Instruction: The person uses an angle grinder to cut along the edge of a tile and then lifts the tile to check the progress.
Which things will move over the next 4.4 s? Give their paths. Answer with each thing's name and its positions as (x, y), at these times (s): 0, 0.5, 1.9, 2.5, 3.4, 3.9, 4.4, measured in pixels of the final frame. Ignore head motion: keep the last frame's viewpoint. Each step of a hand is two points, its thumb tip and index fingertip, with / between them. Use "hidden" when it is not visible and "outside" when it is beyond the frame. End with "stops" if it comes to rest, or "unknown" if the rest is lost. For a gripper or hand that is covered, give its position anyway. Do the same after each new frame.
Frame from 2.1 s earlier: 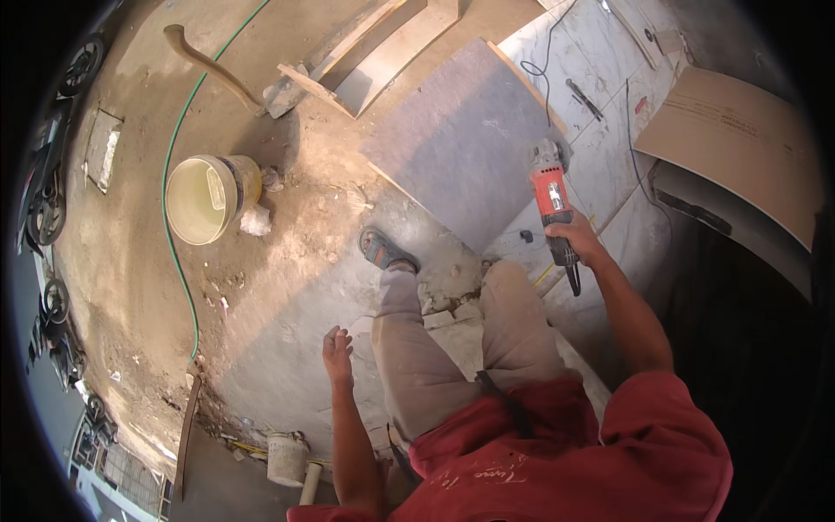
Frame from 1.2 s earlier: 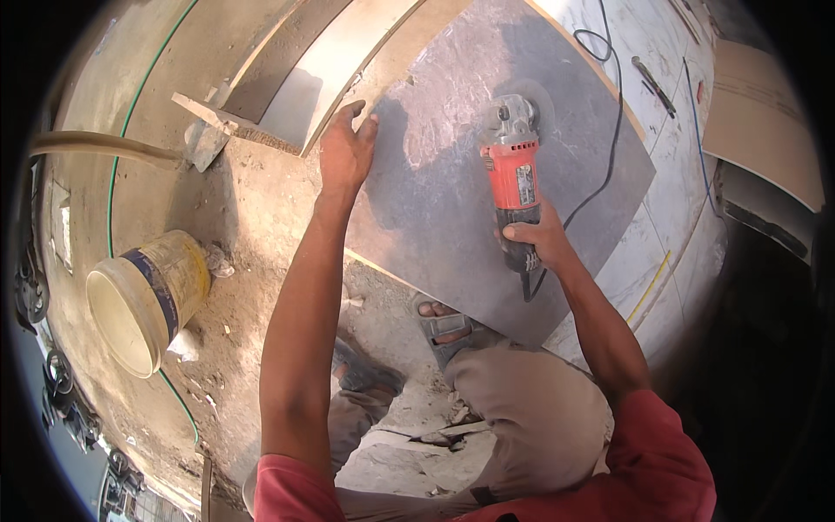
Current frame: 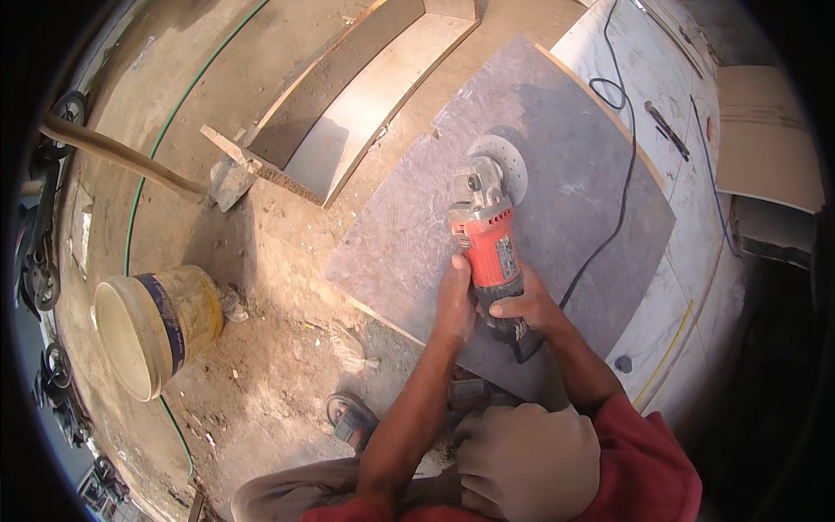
red angle grinder: (492, 248) (512, 249) (491, 224) (409, 166) stops
left hand: (454, 253)/(476, 242) (465, 230)/(512, 229) (447, 200)/(493, 200) (429, 166)/(423, 166) (420, 162)/(419, 166) stops
right hand: (493, 309)/(481, 263) (510, 312)/(495, 281) (483, 288)/(480, 227) (408, 224)/(418, 194) (400, 226)/(416, 199) (402, 222)/(412, 207) (403, 219)/(408, 213)

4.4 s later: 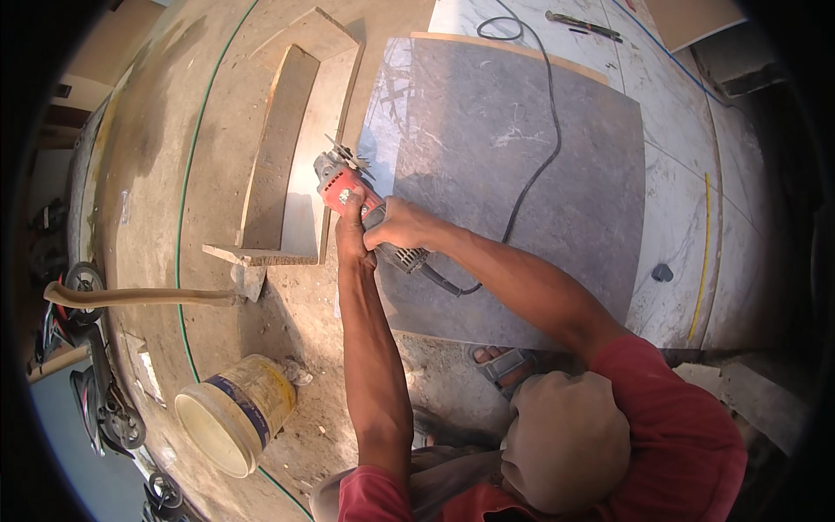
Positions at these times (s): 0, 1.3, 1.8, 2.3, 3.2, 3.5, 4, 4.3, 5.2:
right hand: (374, 242)/(380, 234) (372, 246)/(385, 235) (374, 248)/(389, 218) (374, 250)/(389, 218) (375, 244)/(388, 238) (377, 246)/(388, 233) (376, 248)/(389, 224) (376, 247)/(384, 237) (377, 248)/(391, 222)

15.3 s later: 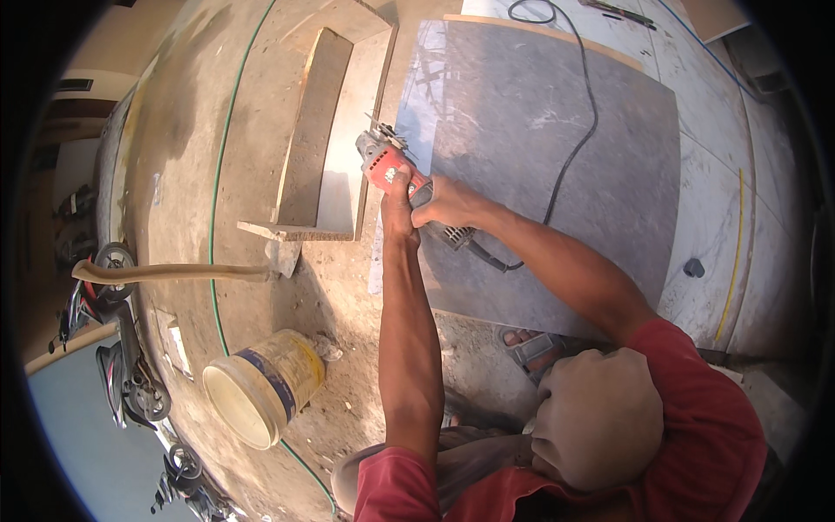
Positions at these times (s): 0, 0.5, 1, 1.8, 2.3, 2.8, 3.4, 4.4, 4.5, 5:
red angle grinder: (397, 174) (393, 179) (414, 170) (365, 288) (417, 248) (430, 148) (428, 149) (420, 152) stops
left hand: (401, 168)/(412, 170) (399, 171)/(410, 171) (410, 156)/(426, 155) (341, 269)/(391, 239) (393, 216)/(427, 202) (419, 133)/(426, 139) (420, 138)/(424, 145) (409, 143)/(413, 146) stops
right hand: (421, 220)/(422, 204) (423, 224)/(433, 198) (454, 201)/(452, 170) (452, 339)/(410, 246) (544, 287)/(475, 206) (489, 141)/(465, 131) (481, 141)/(460, 133) (472, 143)/(464, 139) stops

